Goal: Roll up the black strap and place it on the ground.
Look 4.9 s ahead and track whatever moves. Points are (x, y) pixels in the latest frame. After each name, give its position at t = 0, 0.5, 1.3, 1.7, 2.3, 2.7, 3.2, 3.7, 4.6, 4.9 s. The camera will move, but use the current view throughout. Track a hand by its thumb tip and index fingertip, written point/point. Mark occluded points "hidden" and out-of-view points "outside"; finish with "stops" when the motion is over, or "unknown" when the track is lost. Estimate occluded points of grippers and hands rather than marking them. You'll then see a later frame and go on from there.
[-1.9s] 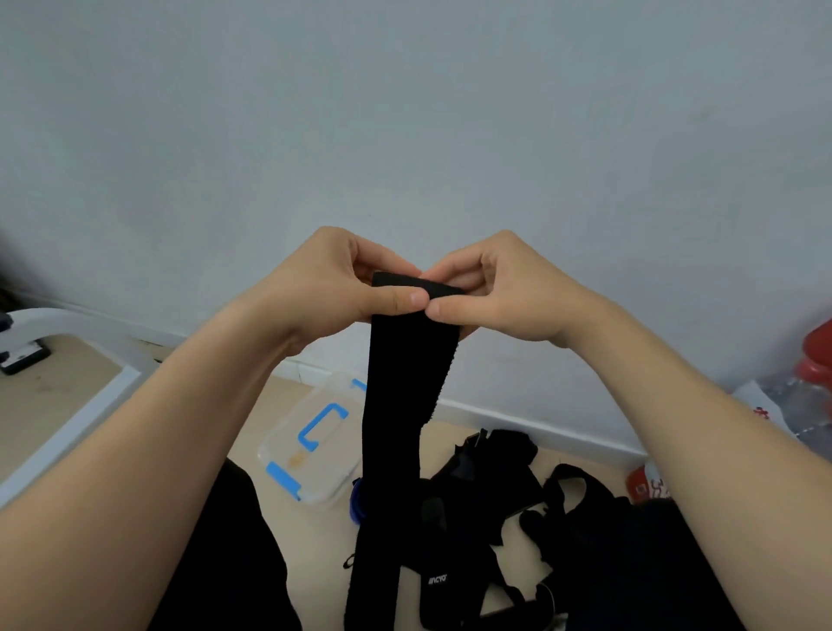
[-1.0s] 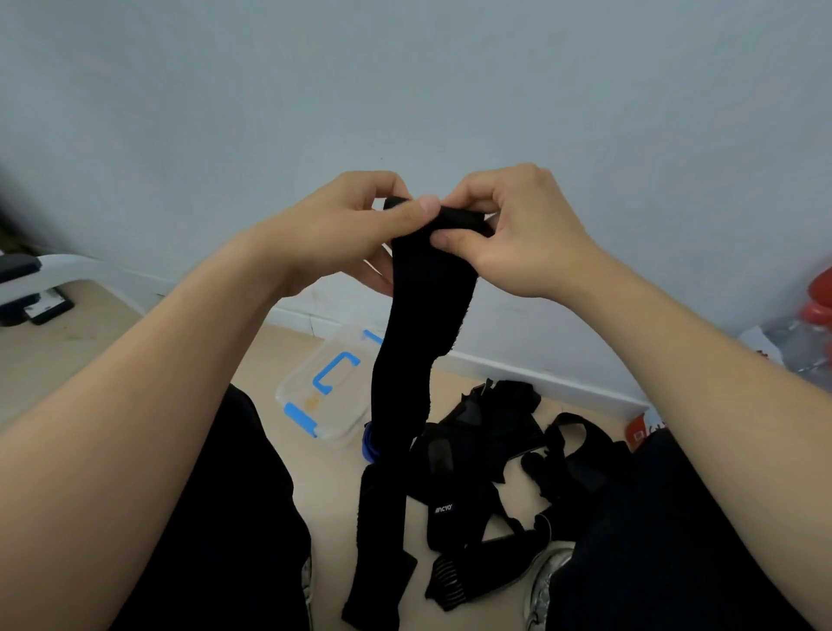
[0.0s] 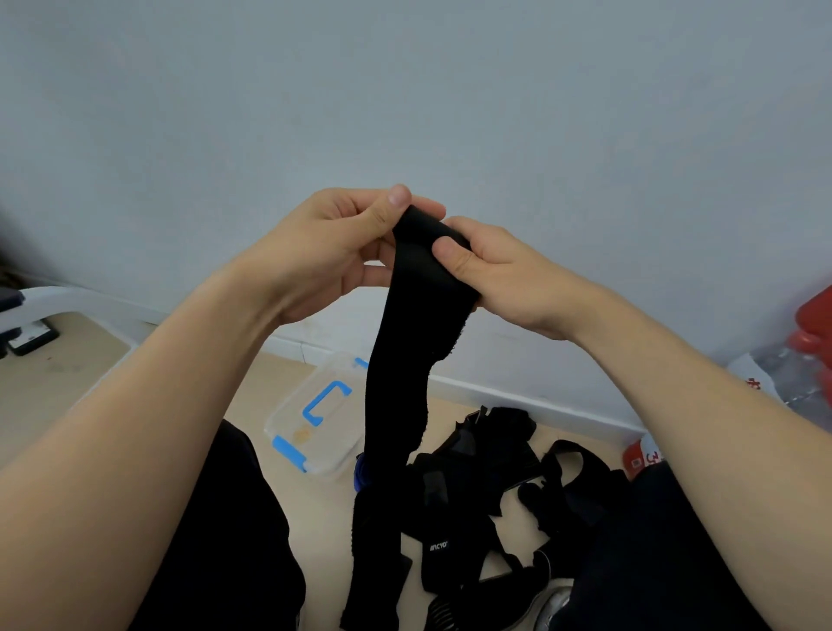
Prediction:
long black strap with white X logo: (410, 338) (418, 335) (401, 324) (406, 323) (411, 316) (413, 314) (406, 322) (402, 325) (429, 320) (426, 293)
left hand: (397, 194)/(431, 221) (406, 201)/(432, 220) (407, 215)/(398, 241) (423, 247)/(420, 237) (413, 197)/(413, 219) (413, 231)/(423, 216) (426, 248)/(440, 227) (419, 271)/(425, 234) (434, 226)/(442, 231) (424, 204)/(439, 213)
right hand: (439, 245)/(426, 256) (449, 222)/(417, 260) (446, 254)/(422, 233) (440, 248)/(435, 254) (434, 238)/(422, 227) (437, 239)/(426, 216) (448, 214)/(439, 255) (439, 231)/(433, 249) (482, 174)/(456, 220) (451, 199)/(437, 198)

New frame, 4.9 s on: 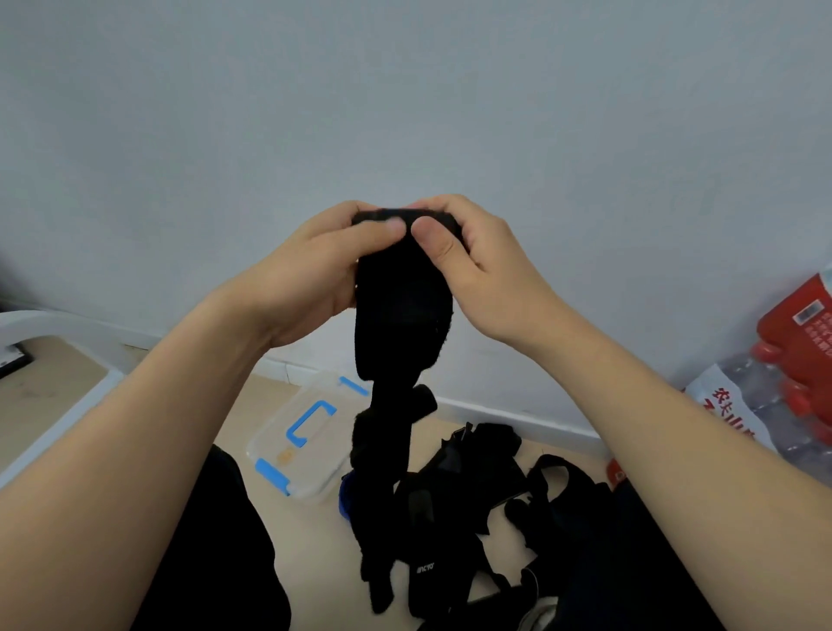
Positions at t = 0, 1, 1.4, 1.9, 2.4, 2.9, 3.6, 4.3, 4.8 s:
long black strap with white X logo: (403, 312) (422, 295) (424, 283) (408, 289) (375, 275) (389, 267) (417, 278) (418, 295) (409, 295)
left hand: (398, 228)/(413, 236) (413, 249)/(422, 226) (412, 226)/(422, 217) (406, 226)/(412, 222) (374, 219)/(375, 186) (383, 219)/(384, 192) (408, 251)/(433, 252) (413, 282)/(421, 233) (426, 258)/(424, 242)
right hand: (424, 223)/(411, 222) (441, 205)/(453, 239) (475, 185)/(432, 187) (427, 245)/(426, 234) (427, 332)/(429, 198) (422, 283)/(421, 297) (408, 280)/(428, 257) (435, 238)/(439, 256) (429, 235)/(440, 245)

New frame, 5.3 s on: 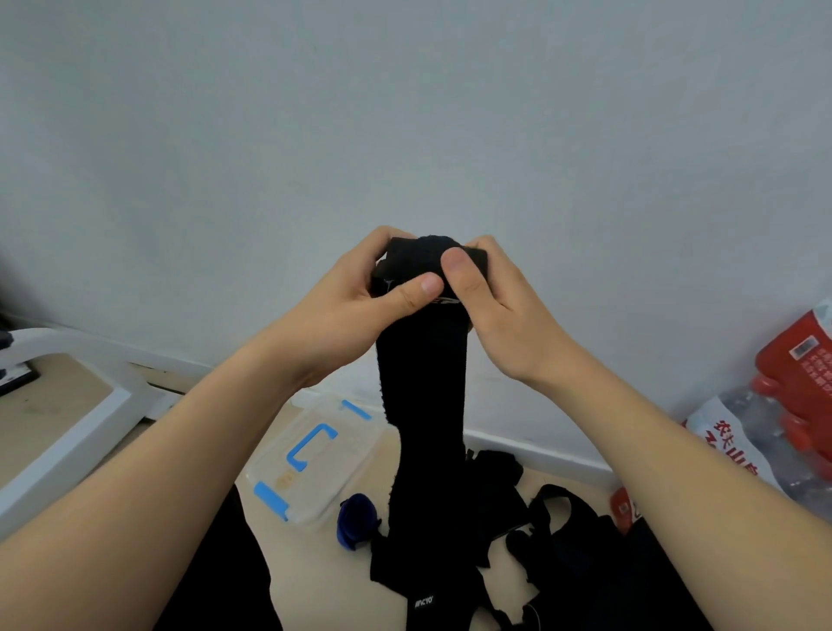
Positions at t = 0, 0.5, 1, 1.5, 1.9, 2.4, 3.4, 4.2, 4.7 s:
long black strap with white X logo: (424, 312) (411, 293) (429, 305) (426, 343) (414, 374) (425, 363) (419, 286) (420, 325) (433, 323)
left hand: (430, 283)/(425, 268) (421, 258)/(413, 253) (388, 286)/(427, 276) (420, 356)/(429, 307) (400, 401)/(432, 349) (405, 410)/(440, 318) (455, 295)/(439, 272) (429, 279)/(447, 291) (420, 263)/(437, 294)
right hand: (451, 250)/(456, 275) (415, 301)/(425, 280) (444, 299)/(430, 284) (418, 388)/(434, 321) (438, 371)/(434, 376) (422, 341)/(420, 356) (452, 272)/(432, 255) (431, 339)/(443, 273) (452, 317)/(424, 288)

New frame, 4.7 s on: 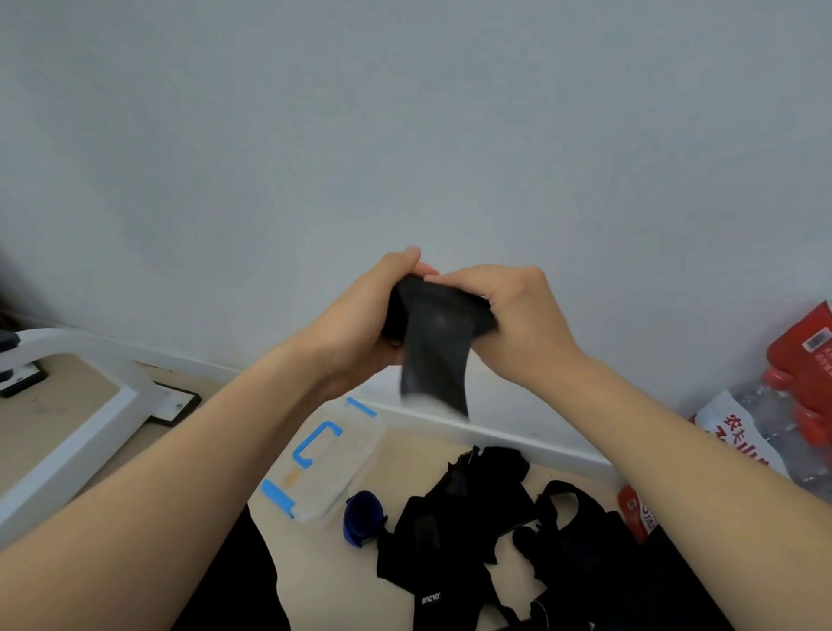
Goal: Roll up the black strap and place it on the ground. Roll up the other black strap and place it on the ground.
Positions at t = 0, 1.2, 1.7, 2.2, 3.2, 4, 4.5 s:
long black strap with white X logo: (437, 319) (473, 282) (469, 326) (488, 416) (324, 557) (322, 547) (322, 547)
black wrap with white lettering: (442, 591) (442, 591) (442, 591) (442, 591) (438, 593) (464, 501) (393, 623)
left hand: (422, 257)/(441, 289) (469, 258)/(467, 278) (471, 341)/(463, 246) (482, 376)/(520, 410) (335, 574)/(300, 558) (410, 464)/(451, 505) (406, 532)/(414, 532)
right hand: (456, 312)/(428, 283) (474, 246)/(474, 254) (463, 292)/(426, 313) (525, 361)/(530, 337) (465, 620)/(474, 616) (480, 459)/(471, 437) outside

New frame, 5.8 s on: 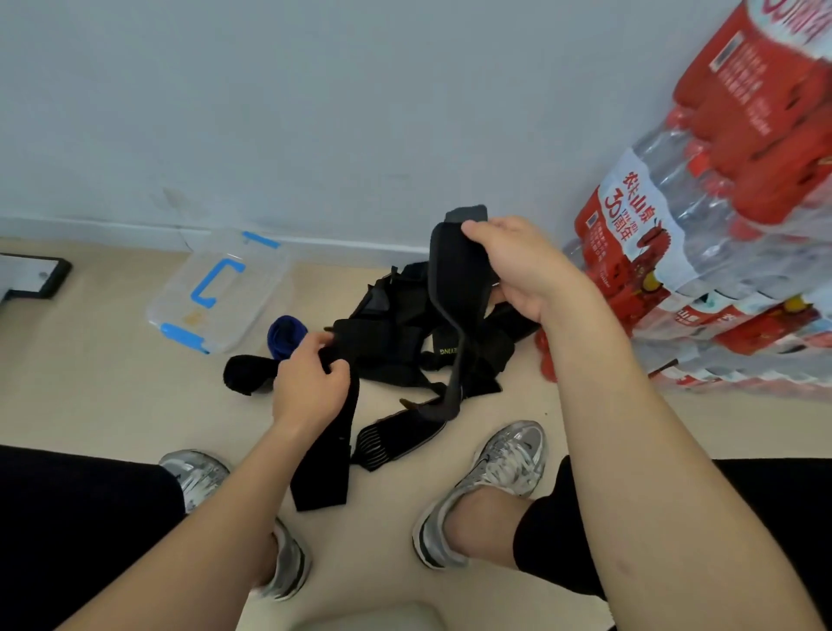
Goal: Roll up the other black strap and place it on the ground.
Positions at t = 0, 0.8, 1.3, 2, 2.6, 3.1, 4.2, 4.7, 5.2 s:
black wrap with white lettering: (325, 449) (327, 476) (313, 474) (313, 474) (325, 420) (346, 417) (338, 444) (348, 432) (342, 439)
black wrap with gray stripes: (397, 436) (406, 428) (429, 402) stops
black looped strap with yellow lettering: (487, 341) (487, 341) (487, 341) (474, 320) (482, 320) (482, 320) (482, 320) (479, 325) (475, 321)
plain black wrap with gray tab: (460, 280) (372, 343) (372, 343) (378, 347) (366, 330) (351, 305) (367, 370) (400, 347) (396, 349)
left hand: (336, 363)/(336, 339) (351, 410)/(344, 430) (338, 378)/(334, 352) (342, 374)/(338, 331) (391, 299)/(368, 326) (345, 252)/(353, 289) (361, 339)/(371, 337) (384, 332)/(387, 311) (373, 356)/(373, 368)
right hand: (464, 226)/(451, 242) (447, 411)/(449, 409) (480, 343)/(478, 306) (466, 356)/(494, 322) (394, 316)/(401, 304) (408, 336)/(400, 333) (501, 389)/(504, 395) (498, 349)/(516, 344) (416, 392)/(405, 368)

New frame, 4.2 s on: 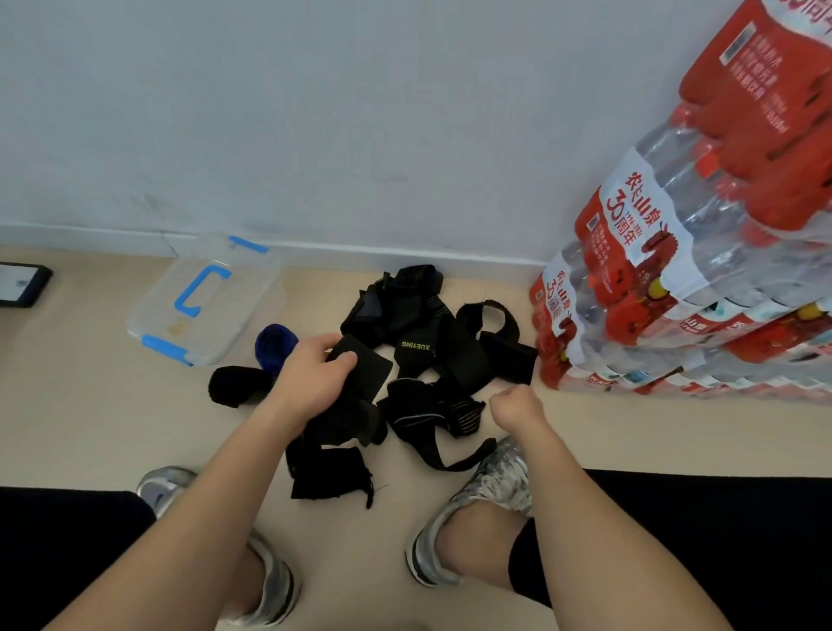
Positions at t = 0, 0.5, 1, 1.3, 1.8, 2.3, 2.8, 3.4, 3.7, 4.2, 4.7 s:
black wrap with white lettering: (328, 462) (339, 447) (334, 453) (329, 459) (332, 440) (317, 418) (235, 506) (292, 476) (308, 447) (253, 404) (330, 333)
black wrap with gray stripes: (432, 414) (432, 414) (432, 414) (432, 414) (432, 414) (432, 414) (432, 414) (427, 357) (389, 431) stops
black looped strap with yellow lettering: (465, 349) (475, 334) stops
plain black wrap with gray tab: (358, 384) (393, 357) (390, 359) (415, 363) (445, 287) (377, 298) (298, 457) (323, 443) (352, 419) hidden hidden
left hand: (352, 350)/(362, 348) (377, 341)/(380, 319) (366, 366)/(366, 379) (347, 389)/(347, 404) (391, 351)/(378, 328) (367, 269)/(360, 285) (267, 415)/(245, 433) (310, 396)/(292, 413) (343, 377)/(327, 392) (252, 315)/(276, 277) (322, 293)/(295, 309)
right hand: (500, 398)/(503, 404) (496, 357)/(515, 350) (411, 403)/(399, 377) (450, 370)/(462, 357) (477, 260)/(465, 260) (393, 272)/(409, 264) (384, 492)/(374, 490) (431, 394)/(425, 385) (360, 344)/(343, 350) (301, 316)/(295, 359) (346, 252)/(325, 300)

